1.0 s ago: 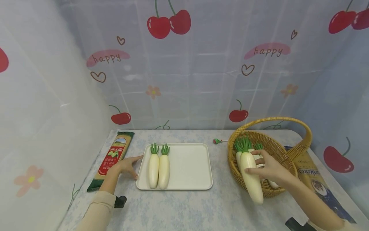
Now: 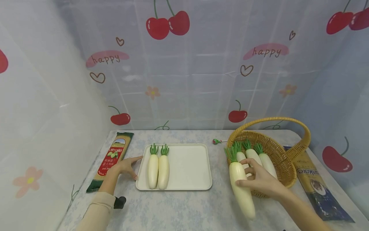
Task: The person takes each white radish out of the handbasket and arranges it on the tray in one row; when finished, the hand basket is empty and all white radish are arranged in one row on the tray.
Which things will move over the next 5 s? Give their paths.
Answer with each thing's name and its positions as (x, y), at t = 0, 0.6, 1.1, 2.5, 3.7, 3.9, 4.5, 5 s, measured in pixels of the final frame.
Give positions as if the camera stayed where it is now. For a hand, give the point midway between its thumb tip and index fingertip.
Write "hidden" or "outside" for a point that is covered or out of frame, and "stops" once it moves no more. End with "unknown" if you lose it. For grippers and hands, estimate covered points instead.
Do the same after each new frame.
cream-white radish with green top: (241, 187) (230, 186) (216, 181) (190, 169) (183, 171) (183, 172) (179, 169) (177, 169)
right hand: (240, 172) (228, 170) (215, 166) (190, 158) (185, 161) (184, 161) (180, 160) (178, 159)

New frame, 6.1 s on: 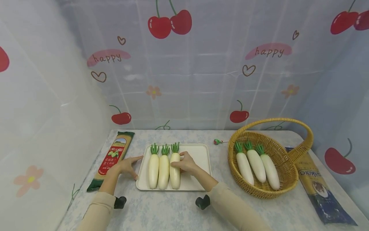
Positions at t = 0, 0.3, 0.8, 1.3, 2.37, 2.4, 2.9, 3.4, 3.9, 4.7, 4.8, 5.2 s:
right hand: (177, 159) (177, 160) (178, 161) (178, 162) (184, 163) (185, 163) (197, 168) (212, 165) (233, 158) (261, 151) (263, 151) (264, 153)

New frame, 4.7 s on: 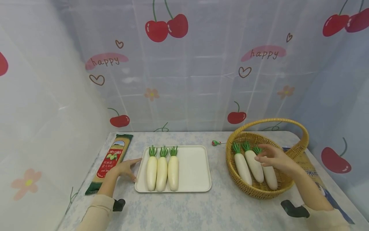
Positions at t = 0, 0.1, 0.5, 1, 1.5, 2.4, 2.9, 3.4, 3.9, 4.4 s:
bright white radish with green top: (269, 173) (269, 173) (269, 173) (269, 173) (269, 173) (269, 173) (267, 171) (267, 171) (266, 169) (265, 162)
right hand: (258, 151) (260, 151) (261, 153) (260, 155) (260, 155) (263, 156) (264, 161) (265, 161) (263, 158) (264, 152)

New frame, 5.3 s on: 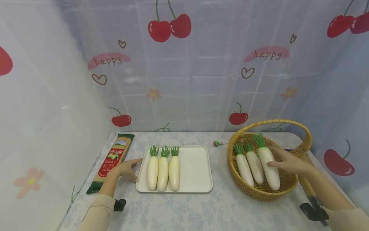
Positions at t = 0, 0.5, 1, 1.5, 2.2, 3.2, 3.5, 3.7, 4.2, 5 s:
bright white radish with green top: (269, 166) (273, 162) (268, 167) (264, 173) (252, 180) (233, 184) (224, 183) (220, 182) (210, 181) (200, 176)
right hand: (268, 154) (274, 149) (270, 155) (265, 160) (254, 166) (234, 170) (226, 169) (221, 169) (212, 170) (203, 166)

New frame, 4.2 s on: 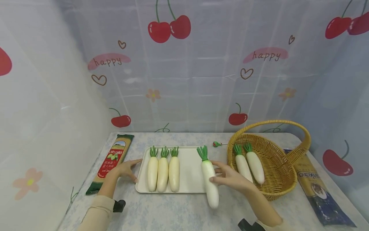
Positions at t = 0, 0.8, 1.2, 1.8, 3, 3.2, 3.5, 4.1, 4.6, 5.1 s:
bright white radish with green top: (210, 182) (200, 177) (198, 176) (195, 175) (189, 173) (187, 172) stops
right hand: (211, 170) (202, 166) (200, 166) (197, 166) (191, 164) (189, 164) stops

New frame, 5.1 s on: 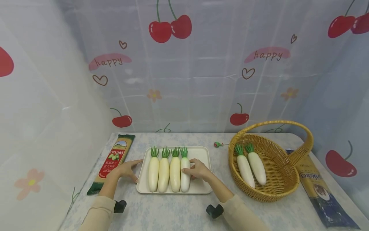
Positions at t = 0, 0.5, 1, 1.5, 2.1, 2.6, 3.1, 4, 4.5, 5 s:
right hand: (188, 166) (191, 167) (200, 168) (218, 164) (247, 160) (255, 158) (254, 162) (261, 161) (257, 168) (258, 166)

